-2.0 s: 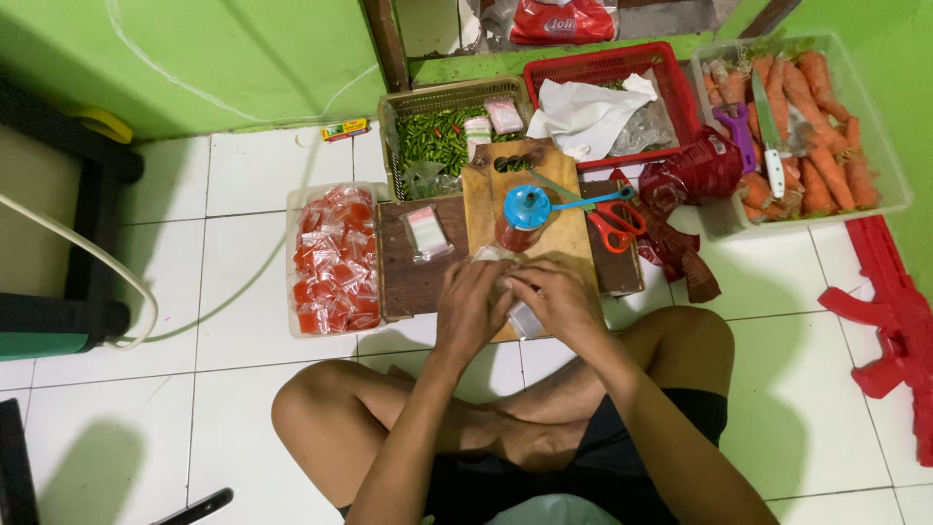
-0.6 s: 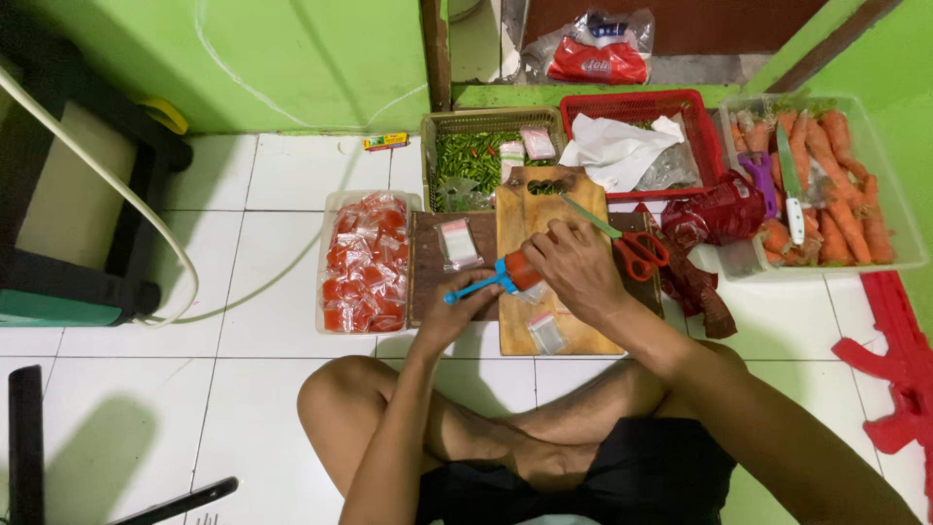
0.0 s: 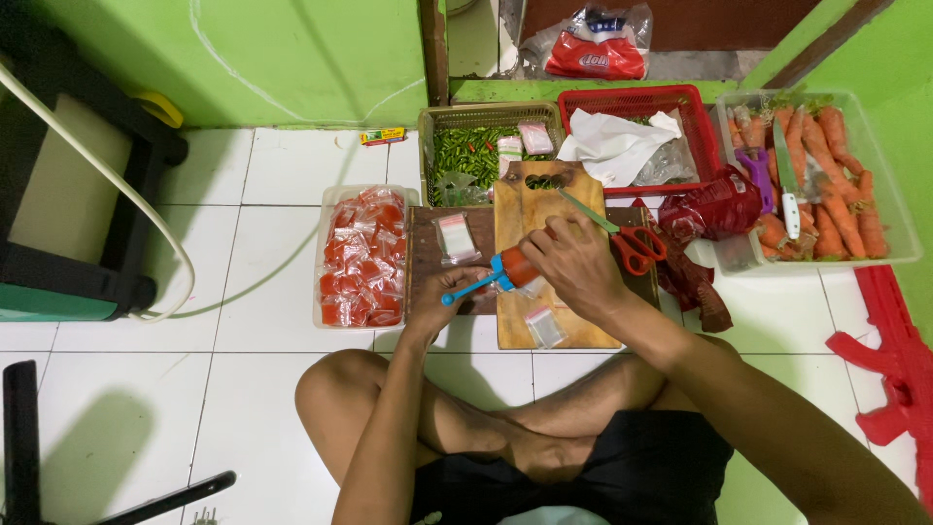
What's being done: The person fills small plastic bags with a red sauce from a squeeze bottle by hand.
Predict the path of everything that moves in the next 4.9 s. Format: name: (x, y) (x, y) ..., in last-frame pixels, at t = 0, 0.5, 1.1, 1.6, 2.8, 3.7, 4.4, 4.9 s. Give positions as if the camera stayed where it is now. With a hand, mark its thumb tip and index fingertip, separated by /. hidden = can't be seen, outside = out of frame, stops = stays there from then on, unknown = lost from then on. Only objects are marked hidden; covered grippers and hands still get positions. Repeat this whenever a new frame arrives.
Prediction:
red sauce squeeze bottle with blue cap: (520, 264) (524, 268) (554, 237) stops
small clear plastic zip bag: (475, 289) (478, 293) (483, 283) (521, 279) (451, 274) hidden hidden hidden
left hand: (486, 273)/(491, 269) (489, 275)/(492, 272) (475, 266)/(480, 261) (522, 282)/(510, 254) (437, 263)/(440, 261) (494, 276)/(498, 280) (535, 294)/(534, 284) (549, 302)/(542, 297)
right hand: (548, 250)/(537, 247) (557, 256)/(541, 253) (551, 268)/(567, 228) (552, 276)/(549, 266) (458, 264)/(465, 260) (518, 279)/(513, 280) (547, 294)/(545, 282) (558, 293)/(547, 294)

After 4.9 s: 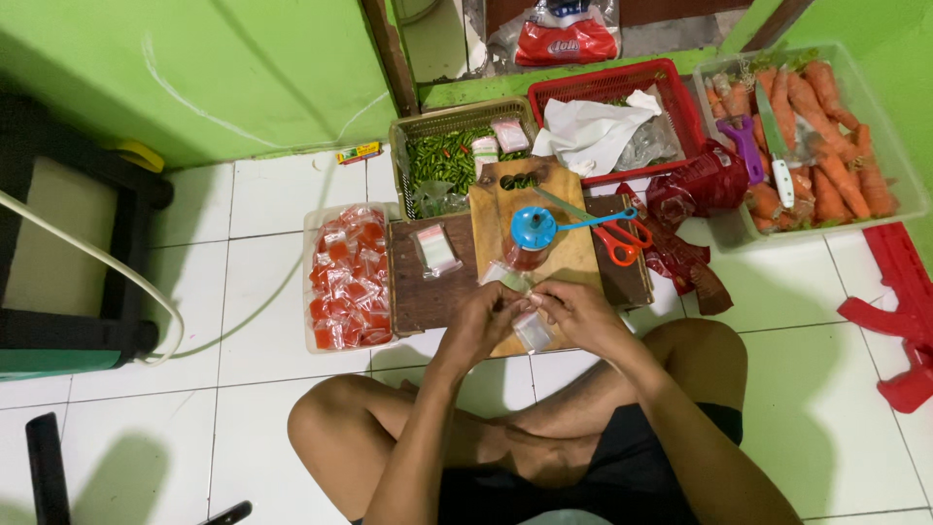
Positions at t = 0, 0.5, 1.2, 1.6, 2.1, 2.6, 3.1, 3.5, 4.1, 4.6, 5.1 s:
red sauce squeeze bottle with blue cap: (529, 241) (529, 241) (529, 241) (530, 241) (517, 251) (494, 281) (494, 283) (523, 248) (523, 238) stops
small clear plastic zip bag: (525, 303) (518, 299) (509, 301) (479, 294) (458, 290) (464, 311) (458, 316) (466, 305) (504, 286) (504, 290) (457, 288)
left hand: (527, 308)/(520, 304) (525, 312)/(520, 276) (520, 313)/(511, 285) (496, 294)/(479, 283) (479, 296)/(458, 278) (476, 312)/(478, 289) (467, 298)/(476, 295) (458, 287)/(465, 284) (504, 293)/(492, 269) (499, 283)/(502, 278) (442, 284)/(447, 278)
right hand: (535, 298)/(525, 300) (527, 297)/(541, 297) (515, 301)/(515, 296) (504, 267)/(543, 235) (546, 266)/(519, 231) (510, 258)/(503, 263) (518, 261)/(505, 266) (537, 275)/(523, 229) (523, 277)/(524, 269) (515, 281)/(515, 276) (471, 282)/(478, 277)

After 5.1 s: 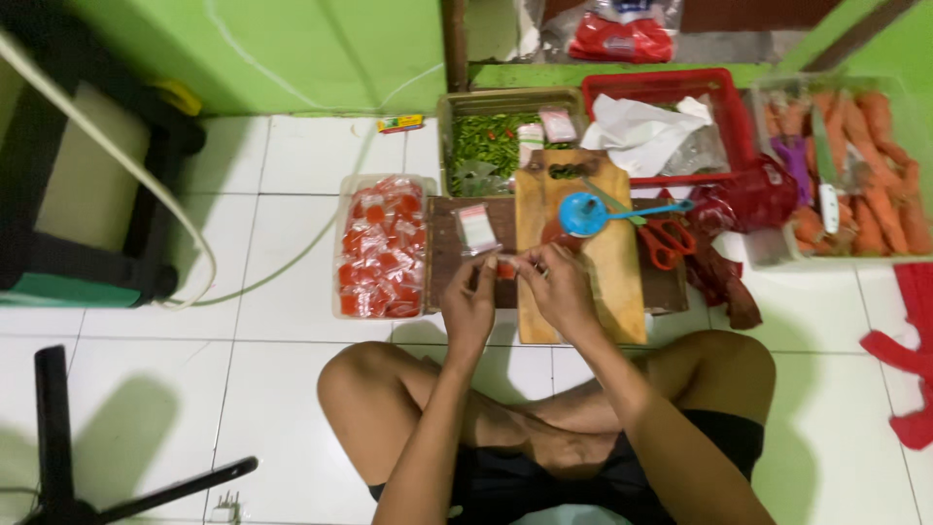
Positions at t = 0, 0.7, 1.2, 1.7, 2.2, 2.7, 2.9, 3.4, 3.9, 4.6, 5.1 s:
small clear plastic zip bag: (504, 268) (428, 261) hidden hidden hidden hidden hidden hidden hidden hidden hidden
left hand: (492, 262)/(497, 257) (415, 265)/(415, 252) (534, 274)/(527, 282) (557, 285)/(549, 282) (578, 287)/(569, 270) (568, 288)/(560, 289) (566, 288)/(557, 293) (571, 288)/(568, 281) (556, 287)/(548, 290) (564, 307)/(566, 277) (558, 302)/(550, 276)
right hand: (518, 265)/(525, 261) (435, 251)/(428, 245) (545, 273)/(537, 272) (576, 283)/(570, 267) (574, 284)/(575, 278) (566, 291)/(571, 282) (564, 291)/(569, 287) (572, 280)/(563, 284) (560, 285)/(557, 285) (567, 291)/(569, 289) (562, 287)/(561, 281)

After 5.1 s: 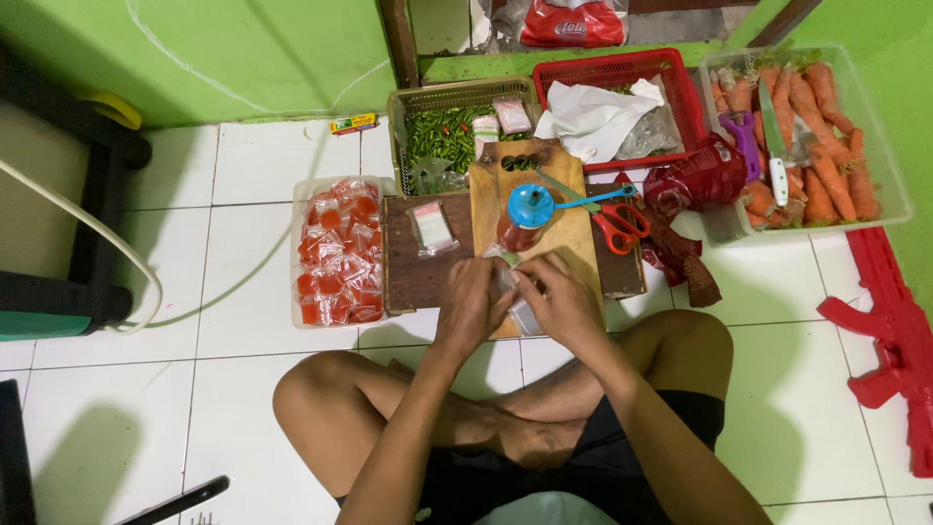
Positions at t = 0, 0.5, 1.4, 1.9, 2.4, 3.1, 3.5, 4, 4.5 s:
red sauce squeeze bottle with blue cap: (525, 219) (525, 219) (525, 219) (525, 219) (523, 217) (498, 250) (497, 257) (502, 250) (533, 219)
small clear plastic zip bag: (506, 280) (507, 279) (503, 277) (511, 277) (478, 263) (466, 292) (466, 291) (469, 288) (472, 287)
left hand: (514, 296)/(503, 271) (518, 289)/(510, 263) (497, 279)/(497, 252) (525, 289)/(515, 262) (485, 267)/(468, 255) (476, 284)/(467, 275) (458, 278)/(455, 246) stops
right hand: (515, 281)/(514, 275) (514, 280)/(513, 276) (510, 271)/(509, 267) (517, 279)/(514, 269) (495, 248)/(525, 208) (530, 230)/(499, 226) (520, 235)/(492, 226) (538, 237)/(498, 220) (524, 252)/(545, 205)

